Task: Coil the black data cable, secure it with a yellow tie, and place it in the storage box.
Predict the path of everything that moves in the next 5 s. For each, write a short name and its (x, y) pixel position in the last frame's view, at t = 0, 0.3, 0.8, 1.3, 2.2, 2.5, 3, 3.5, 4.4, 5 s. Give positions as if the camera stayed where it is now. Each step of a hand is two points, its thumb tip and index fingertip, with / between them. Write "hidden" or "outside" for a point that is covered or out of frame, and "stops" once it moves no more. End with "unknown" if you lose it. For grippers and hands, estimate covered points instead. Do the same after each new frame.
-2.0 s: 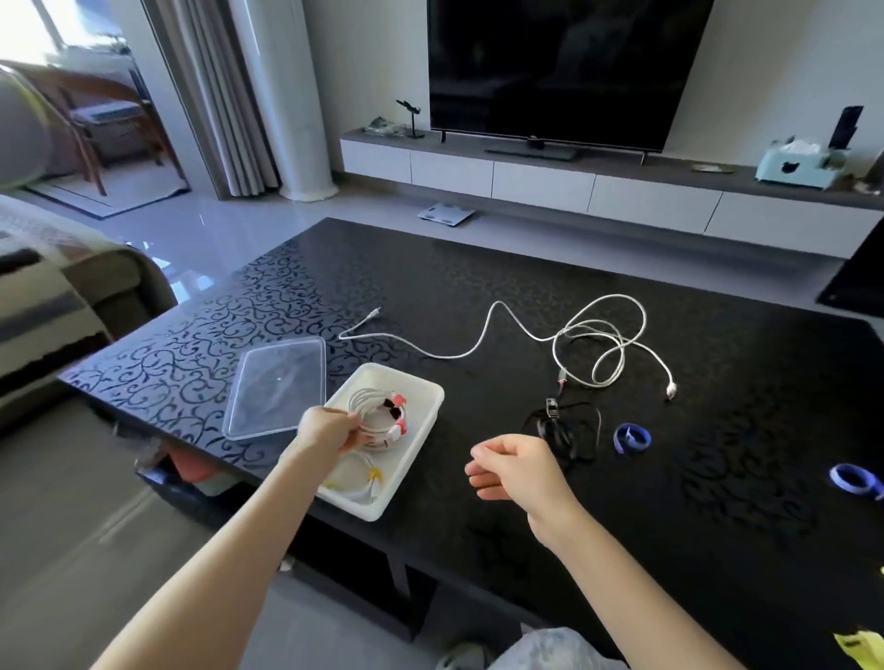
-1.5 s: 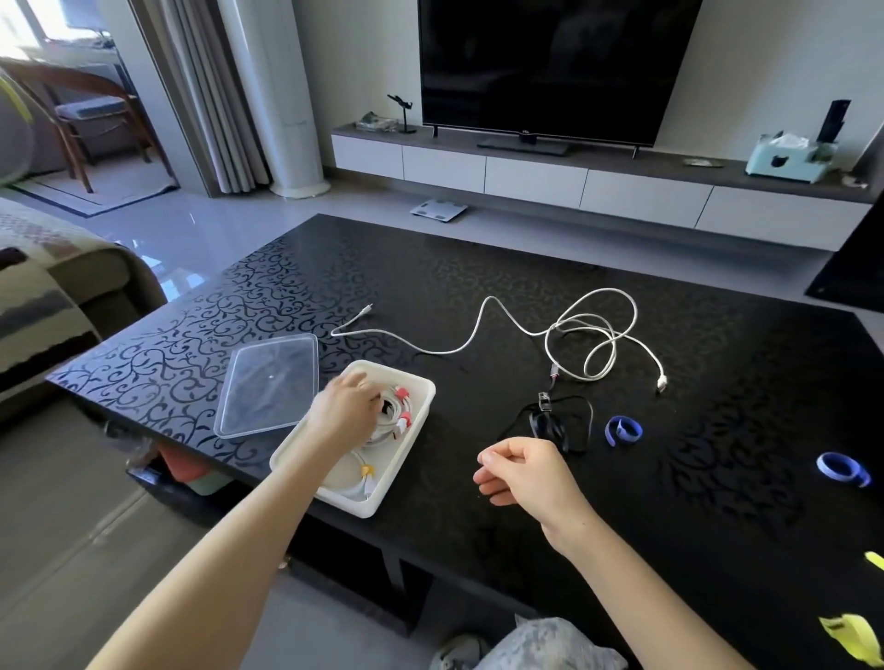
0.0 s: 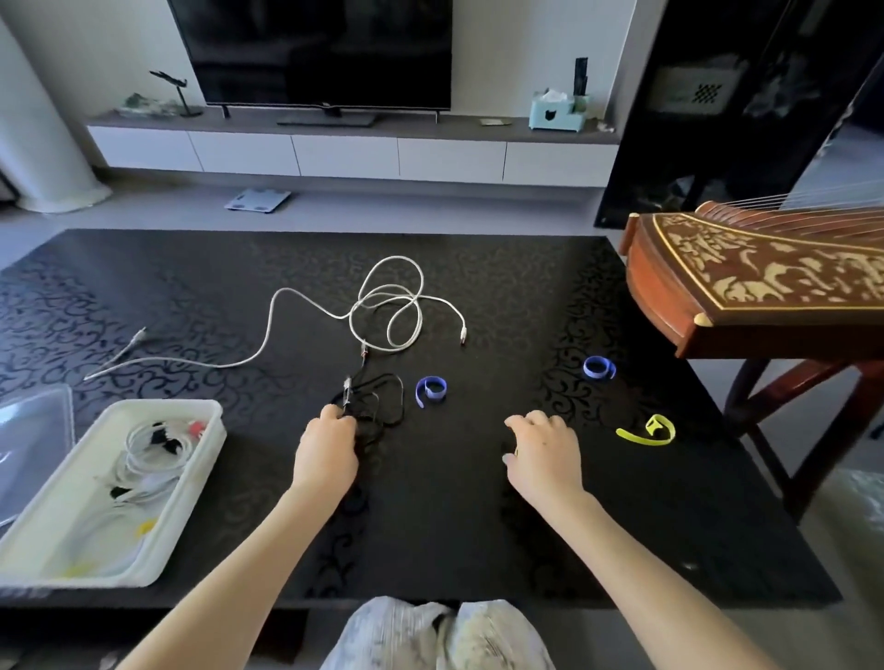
black data cable: (369, 402) (355, 402) (401, 374) (393, 330) (362, 303) (369, 277) (350, 248) (341, 272) (337, 283) (395, 367)
left hand: (342, 436)/(350, 430) (341, 385)/(351, 377) (316, 257)/(330, 299) (240, 201)/(291, 154) (340, 302)/(389, 246) (337, 239)/(391, 335) (295, 203)/(357, 238) (318, 209)/(364, 142) (361, 257)/(370, 168) (405, 329)/(471, 357)
right hand: (501, 440)/(505, 410) (365, 425)/(366, 370) (395, 237)/(376, 251) (372, 366)/(375, 364) (412, 319)/(416, 390) (447, 190)/(471, 205) (437, 202)/(440, 226) (387, 375)/(374, 383) (370, 418)/(388, 462) (457, 250)/(486, 278)

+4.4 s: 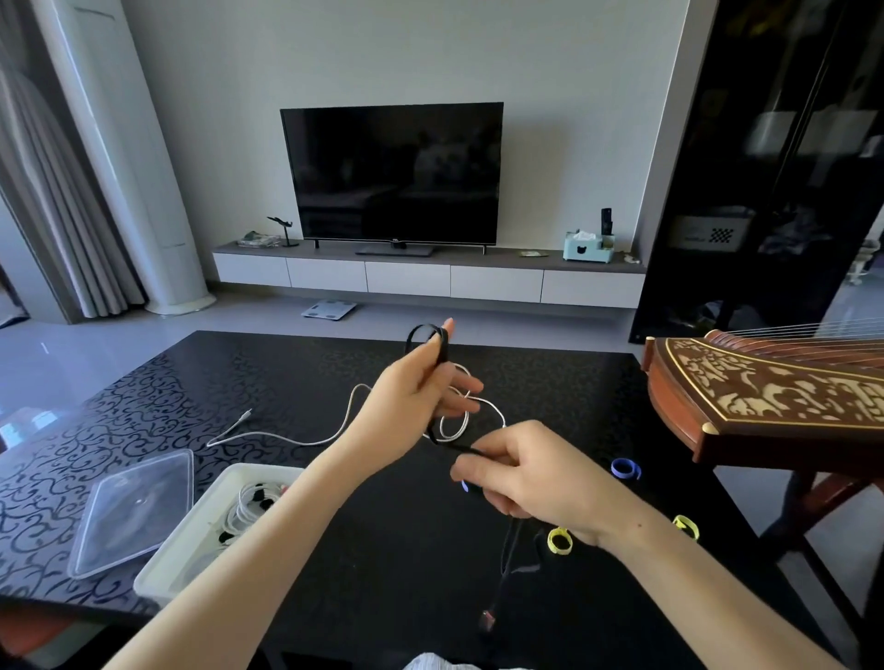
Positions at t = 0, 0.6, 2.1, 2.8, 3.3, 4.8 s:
black data cable: (434, 380) (465, 430) (447, 410) (455, 415) (448, 412) (430, 373)
left hand: (447, 366)/(454, 318) (474, 406)/(510, 428) (439, 359)/(438, 402) (459, 385)/(473, 407) (451, 370)/(433, 411) (441, 372)/(432, 296)
right hand: (451, 456)/(458, 488) (503, 365)/(518, 381) (466, 391)/(479, 420) (483, 346)/(474, 369) (480, 362)/(465, 369) (454, 490)/(432, 507)

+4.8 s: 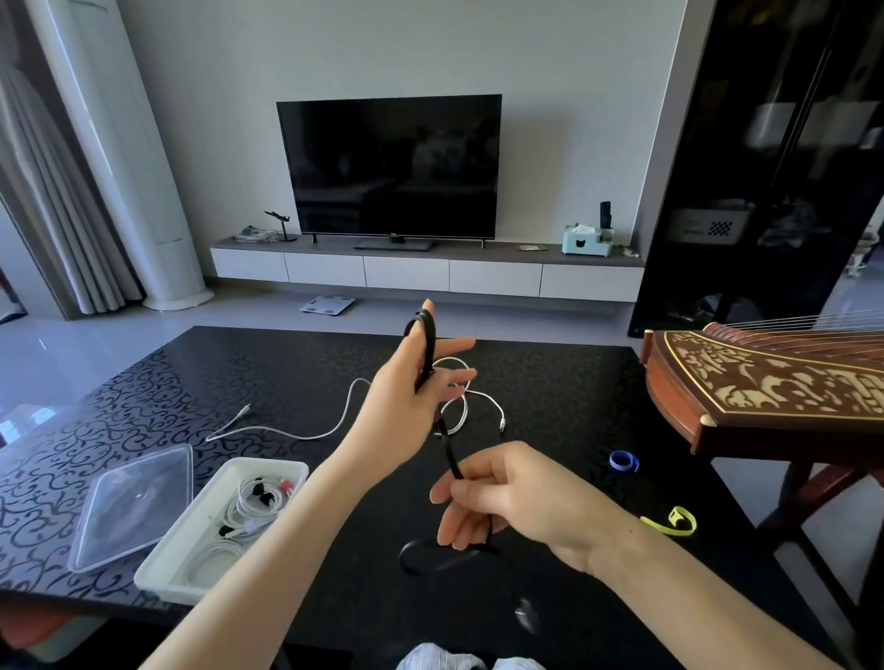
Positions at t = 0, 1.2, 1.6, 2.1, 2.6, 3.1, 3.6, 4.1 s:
black data cable: (428, 366) (464, 453) (429, 380) (420, 359) (458, 444) (470, 444) (457, 426) (463, 431)
left hand: (439, 365)/(430, 288) (448, 461)/(443, 479) (408, 345)/(455, 361) (435, 350)/(446, 316) (456, 410)/(497, 453) (455, 382)/(471, 432) (428, 374)/(429, 422) (446, 379)/(435, 433)
right hand: (452, 482)/(431, 498) (602, 345)/(571, 353) (507, 424)/(495, 433) (452, 519)/(433, 509) (506, 395)/(527, 443) (481, 388)/(472, 462) (478, 420)/(450, 447) (490, 392)/(487, 435)

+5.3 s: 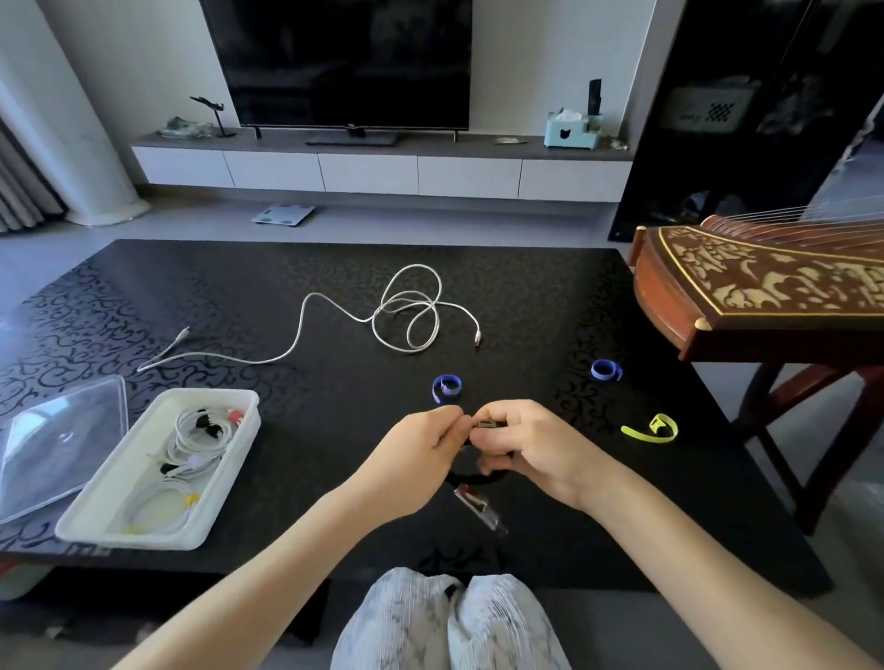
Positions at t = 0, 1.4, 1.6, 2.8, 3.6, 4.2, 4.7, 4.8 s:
black data cable: (474, 463) (466, 416) (487, 415) (463, 400) (490, 398) (494, 398) (479, 398) (476, 392)
yellow cable tie: hidden (495, 449) (483, 444) (500, 425) (504, 424) (503, 366) (479, 386) (481, 382)
left hand: (469, 417)/(452, 448) (447, 397)/(437, 437) (468, 409)/(461, 440) (445, 349)/(435, 397) (481, 341)/(471, 401) (485, 357)/(469, 400) (468, 344)/(478, 368) (462, 340)/(475, 362)
right hand: (467, 437)/(456, 447) (490, 437)/(493, 462) (482, 442)/(488, 465) (522, 362)/(544, 454) (476, 390)/(484, 416) (490, 391)/(478, 405) (513, 381)/(491, 381) (528, 374)/(501, 371)

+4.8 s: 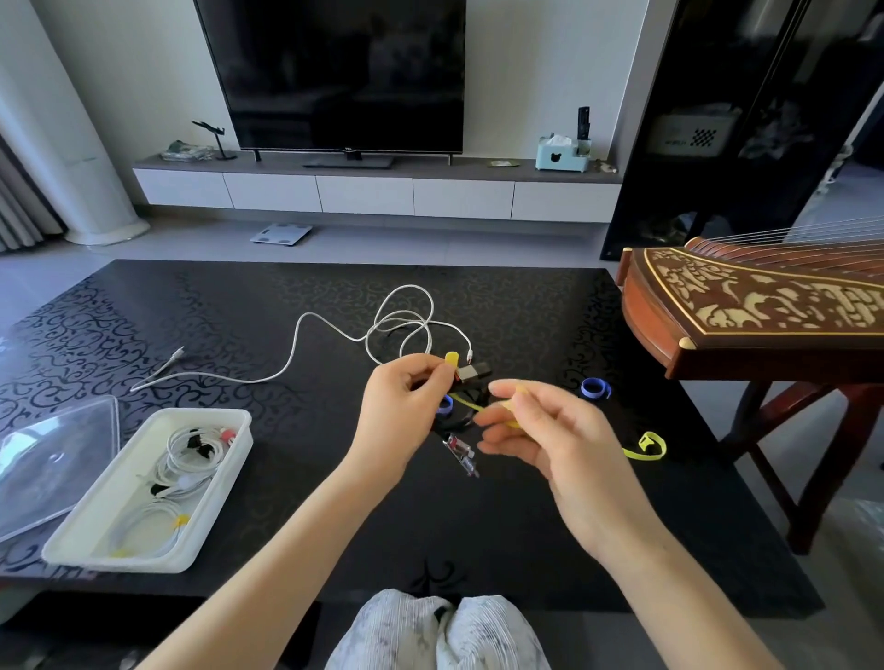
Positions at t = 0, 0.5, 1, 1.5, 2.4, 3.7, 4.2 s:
black data cable: (463, 412) (447, 451) (449, 446) (446, 450) (477, 472) (487, 513) (506, 499)
yellow cable tie: (467, 402) (478, 411) (492, 428) (483, 428) (493, 402) (492, 438) (510, 424)
left hand: (449, 361)/(461, 382) (466, 397)/(488, 404) (474, 410)/(490, 418) (468, 404)/(482, 423) (479, 417)/(465, 473) (489, 452)/(503, 476) (517, 471)/(511, 486)
right hand: (511, 394)/(485, 392) (491, 391)/(481, 377) (493, 388)/(475, 391) (487, 397)/(472, 394) (501, 308)/(492, 328) (506, 398)/(492, 410) (507, 416)/(506, 445)

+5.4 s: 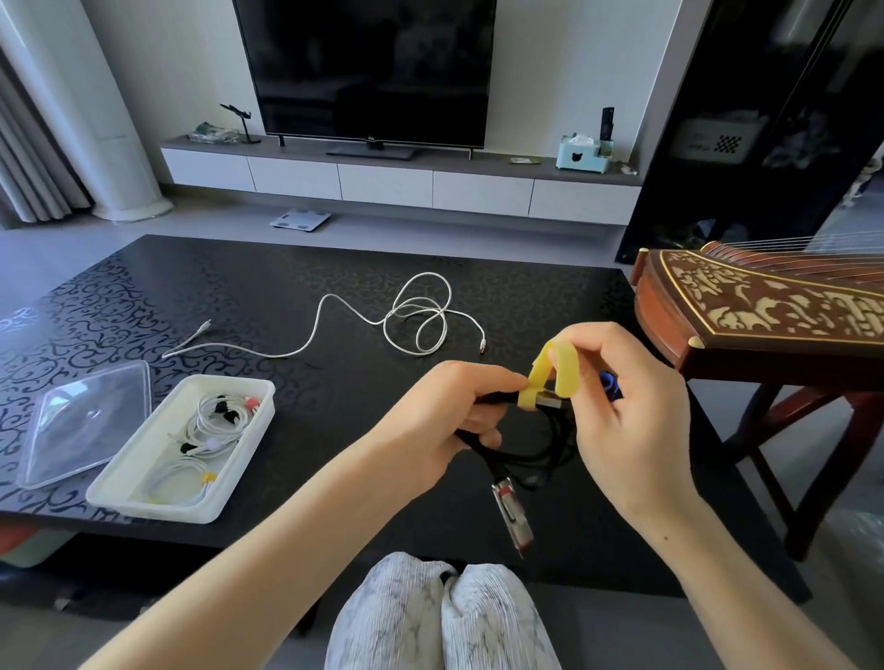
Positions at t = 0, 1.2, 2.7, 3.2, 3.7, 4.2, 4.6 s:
black data cable: (519, 439) (525, 466) (545, 444) (538, 451) (516, 479) (537, 473) (557, 467)
yellow cable tie: (547, 370) (541, 391) (548, 414) (553, 396) (532, 453) (552, 427) (577, 432)
left hand: (519, 384)/(526, 409) (524, 414)/(526, 428) (537, 426)/(527, 401) (544, 399)/(534, 422) (507, 411)/(499, 417) (537, 414)/(525, 421) (561, 409)/(553, 428)
right hand: (567, 340)/(545, 344) (555, 356)/(541, 366) (533, 391)/(506, 399) (549, 368)/(544, 365) (537, 442)/(515, 421) (544, 442)/(537, 403) (558, 436)/(563, 346)

